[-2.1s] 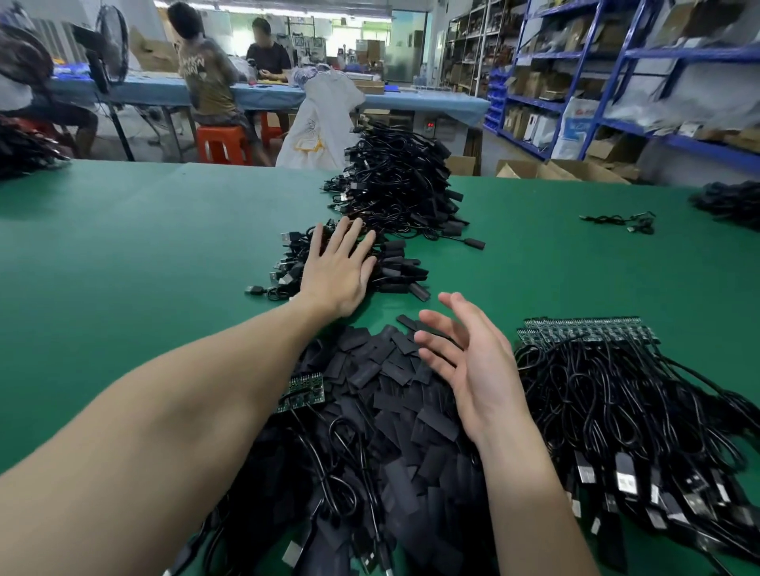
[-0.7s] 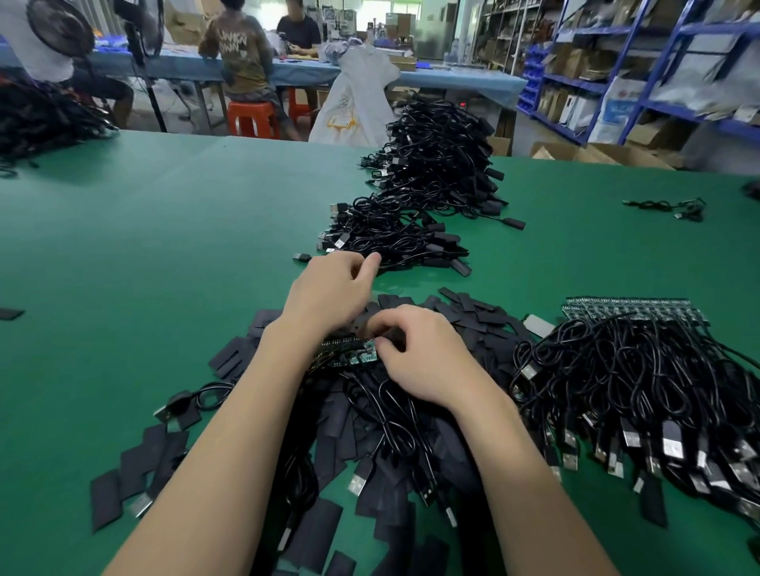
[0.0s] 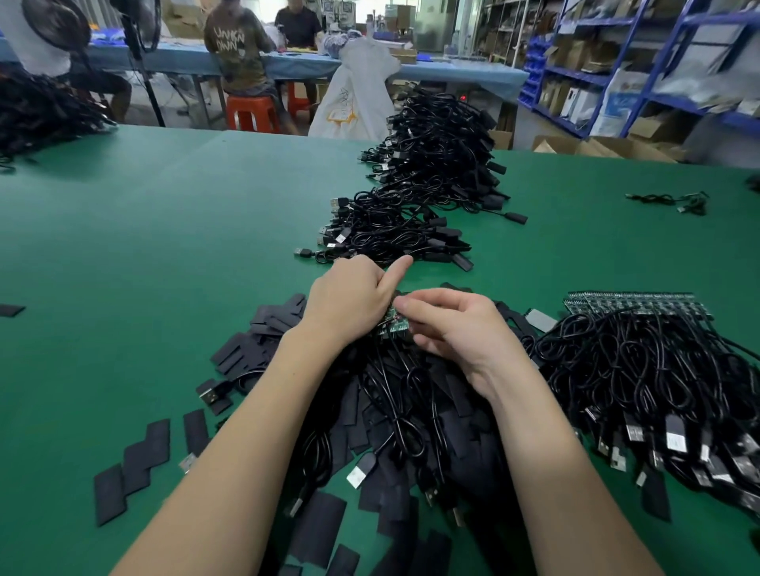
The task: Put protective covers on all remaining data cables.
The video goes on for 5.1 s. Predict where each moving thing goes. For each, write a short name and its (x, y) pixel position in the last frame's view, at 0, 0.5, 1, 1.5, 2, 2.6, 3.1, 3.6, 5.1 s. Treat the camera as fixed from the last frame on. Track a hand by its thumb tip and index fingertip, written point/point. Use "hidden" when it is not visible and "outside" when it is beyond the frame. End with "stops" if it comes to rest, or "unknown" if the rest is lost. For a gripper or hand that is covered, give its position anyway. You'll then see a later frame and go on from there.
green circuit board strip with cables: (368, 323) (373, 322) (379, 317) (387, 338) stops
black USB cable: (433, 410) (435, 406) (438, 407) (343, 360) (337, 361) (335, 363) (335, 365) (341, 363) (350, 360)
black protective sleeve: hidden hidden hidden hidden hidden (455, 321) (457, 302) (482, 271) (479, 276)
left hand: (409, 256)/(362, 304) (415, 251)/(374, 302) (414, 243)/(387, 302) (429, 269)/(424, 278) (433, 294)/(420, 282) (427, 289)/(421, 277) (426, 304)/(425, 289) (443, 309)/(443, 293) (451, 306)/(445, 287)
right hand: (393, 302)/(400, 301) (394, 311)/(400, 309) (404, 306)/(401, 303) (431, 268)/(428, 270) (430, 332)/(439, 324) (448, 337)/(444, 317) (450, 317)/(456, 298) (477, 277)/(492, 261) (470, 281)/(469, 264)

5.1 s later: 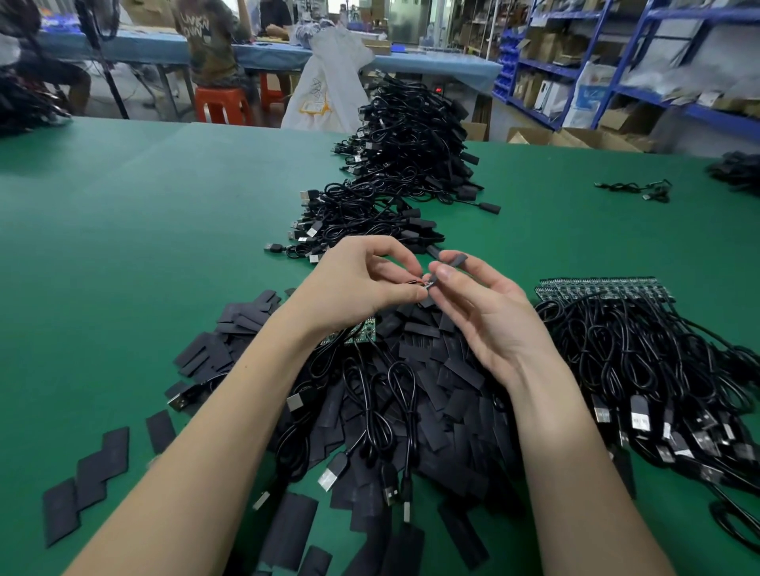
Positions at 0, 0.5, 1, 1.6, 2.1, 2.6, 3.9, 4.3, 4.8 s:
green circuit board strip with cables: (353, 333) (353, 333) (353, 333) (353, 333) (353, 333) (353, 333) (353, 333) (353, 333) (347, 318)
black USB cable: (323, 356) (326, 353) (328, 353) (334, 349) (340, 347) (339, 347) (352, 331) (368, 313) (375, 314)
black protective sleeve: (449, 266) (455, 266) (445, 266) (447, 265) (440, 257) (440, 259) (444, 250) (446, 236) (436, 268)
left hand: (423, 297)/(416, 278) (421, 291)/(414, 279) (425, 287)/(418, 280) (417, 281)/(416, 277) (416, 274)/(413, 268) (416, 277)/(413, 272) (401, 267)/(397, 277) (412, 256)/(408, 262) (373, 306)/(357, 316)
right hand: (440, 271)/(439, 254) (444, 268)/(446, 258) (433, 267)/(433, 258) (441, 263)/(437, 256) (435, 254)/(447, 232) (433, 256)/(441, 239) (469, 238)/(453, 241) (375, 290)/(380, 268) (382, 305)/(377, 288)

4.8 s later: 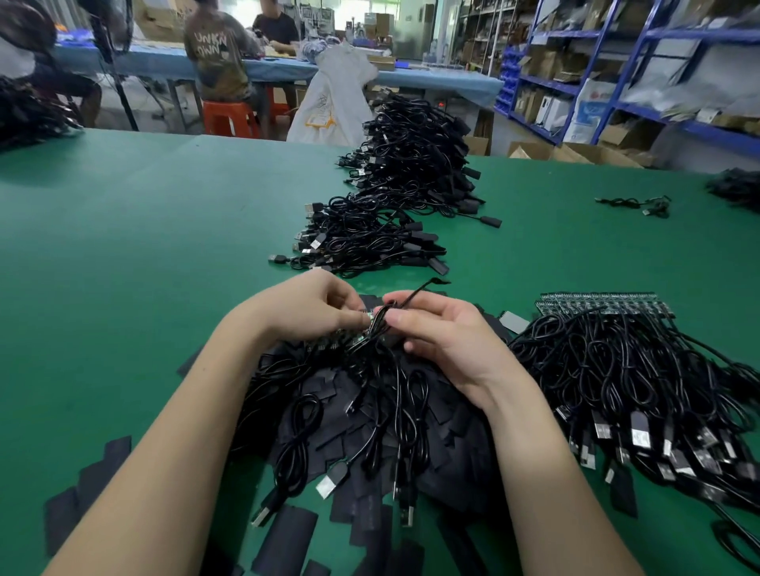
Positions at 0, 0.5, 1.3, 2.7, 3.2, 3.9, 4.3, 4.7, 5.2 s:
green circuit board strip with cables: (350, 330) (348, 336) (348, 336) (350, 320) (350, 323) (343, 312) (347, 345) stops
black USB cable: (378, 327) (389, 292) (365, 212) hidden hidden hidden hidden hidden hidden
black USB cable: (413, 413) (413, 413) (413, 413) (413, 413) (413, 411) (402, 409) (406, 399) stops
black protective sleeve: (438, 281) (480, 269) (415, 171) hidden hidden hidden hidden hidden hidden
left hand: (376, 318)/(360, 328) (398, 264)/(401, 278) (399, 181)/(403, 170) (376, 252)/(345, 302) (371, 237)/(366, 304) (363, 230)/(365, 298) (405, 276)/(400, 298) (410, 304)/(405, 305) (405, 307)/(407, 300)
right hand: (385, 318)/(380, 301) (424, 283)/(421, 264) (430, 276)/(426, 263) (372, 307)/(377, 306) (363, 314)/(369, 311) (365, 298)/(369, 297) (422, 284)/(411, 285) (453, 321)/(451, 299) (451, 320)/(448, 301)

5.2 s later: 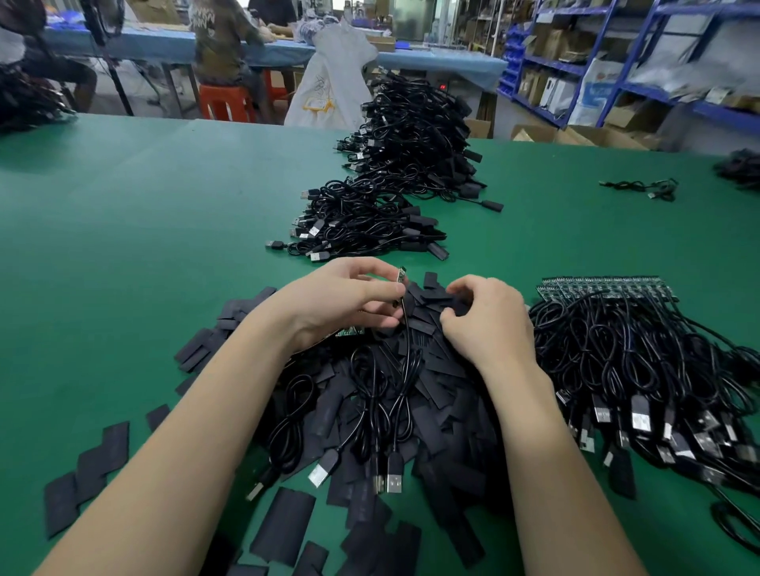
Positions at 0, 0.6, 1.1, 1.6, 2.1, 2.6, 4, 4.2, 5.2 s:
black USB cable: (404, 386) (406, 385) (406, 385) (406, 389) (400, 404) (400, 399) (392, 337) stops
black protective sleeve: (457, 303) (434, 275) (437, 263) (458, 255) (447, 274) (435, 281) (459, 257) (458, 256) (453, 257)
left hand: (403, 292)/(405, 285) (413, 291)/(409, 279) (416, 291)/(417, 276) (424, 294)/(420, 284) (416, 308)/(411, 297) (413, 300)/(406, 291) (432, 278)/(432, 271) (431, 279)/(430, 274) (426, 281)/(424, 278)
right hand: (450, 305)/(447, 287) (442, 262)/(440, 264) (431, 273)/(430, 256) (453, 262)/(451, 247) (446, 282)/(440, 264) (435, 291)/(426, 271) (455, 262)/(453, 252) (454, 260)/(449, 252) (448, 261)/(447, 249)

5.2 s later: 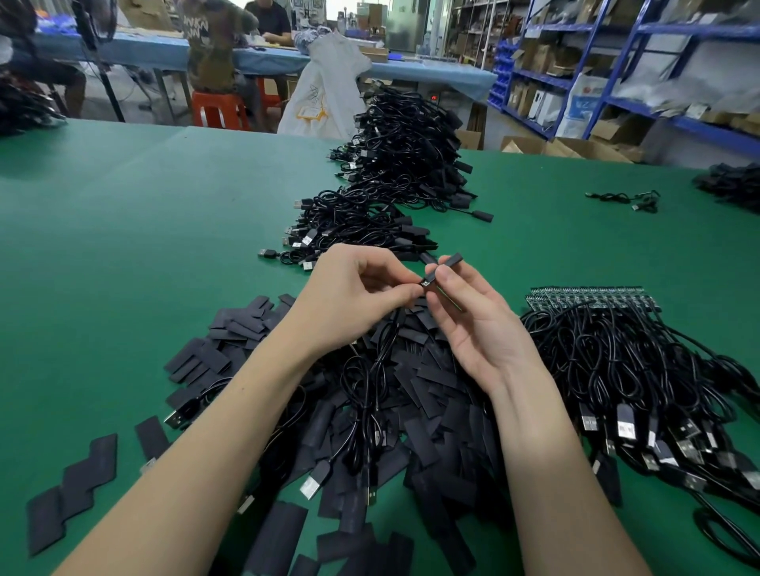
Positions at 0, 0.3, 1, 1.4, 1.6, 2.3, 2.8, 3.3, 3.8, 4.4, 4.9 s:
green circuit board strip with cables: hidden hidden (340, 338) (340, 338) (340, 338) (340, 338) (340, 338) (340, 338) (349, 334) (346, 328) (344, 316)
black USB cable: (382, 344) (382, 344) (384, 349) (381, 345) (383, 345) (404, 334) (374, 206) (360, 214) stops
black protective sleeve: (444, 268) (441, 267) (427, 264) (423, 265) (424, 266) (438, 242) (446, 175) (408, 205) (412, 213) stops
left hand: (418, 291)/(416, 288) (419, 292)/(414, 289) (410, 290)/(405, 288) (407, 292)/(398, 288) (408, 289)/(401, 283) (422, 276)/(419, 279) (414, 178)/(420, 183) (375, 215)/(358, 197) (379, 240)/(369, 285) (367, 251)/(346, 301) (355, 221)/(342, 288)
right hand: (439, 271)/(438, 260) (437, 272)/(431, 261) (423, 262)/(429, 239) (422, 267)/(423, 245) (417, 269)/(425, 249) (474, 250)/(454, 249) (467, 261)/(442, 265) (458, 264)/(436, 272) (443, 271)/(427, 276) (351, 302)/(359, 305) (358, 293)/(362, 292)

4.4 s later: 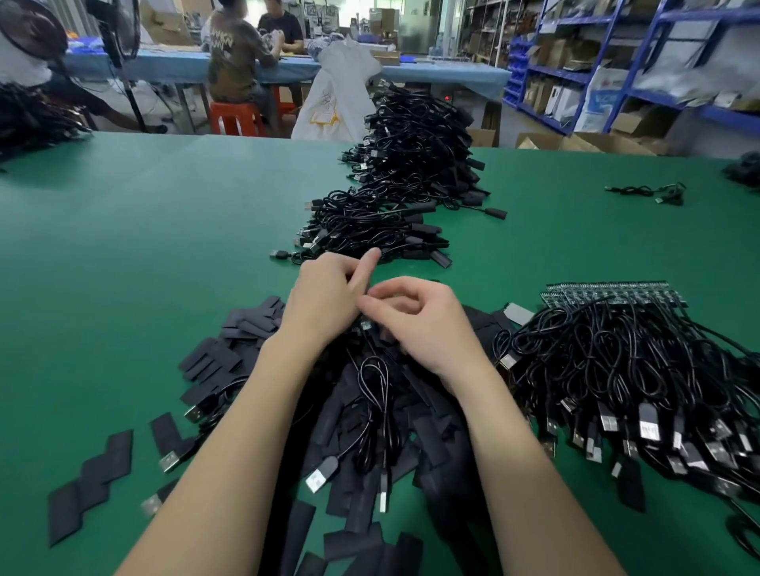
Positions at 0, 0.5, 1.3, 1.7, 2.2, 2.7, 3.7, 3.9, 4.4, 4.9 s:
green circuit board strip with cables: (350, 323) (348, 311) (352, 312) (322, 309) (319, 336) (319, 336) (319, 336) hidden hidden hidden
black USB cable: (378, 401) (383, 393) (381, 398) (397, 400) (398, 385) (374, 378) (366, 373) (363, 379) (364, 378) (370, 382)
left hand: (376, 249)/(355, 300) (363, 219)/(351, 287) (374, 217)/(353, 290) (343, 212)/(323, 281) (416, 281)/(413, 280) (377, 274)/(374, 266) (376, 282)/(375, 277) (378, 282)/(375, 279) (378, 292)/(378, 275) (403, 303)/(407, 281)
right hand: (360, 300)/(367, 303) (367, 291)/(370, 289) (365, 291)/(372, 292) (398, 275)/(400, 278) (422, 264)/(418, 268) (412, 325)/(398, 322) (411, 340)/(403, 339) (415, 355)/(377, 349) (415, 311)/(421, 309) (416, 291)/(427, 278)

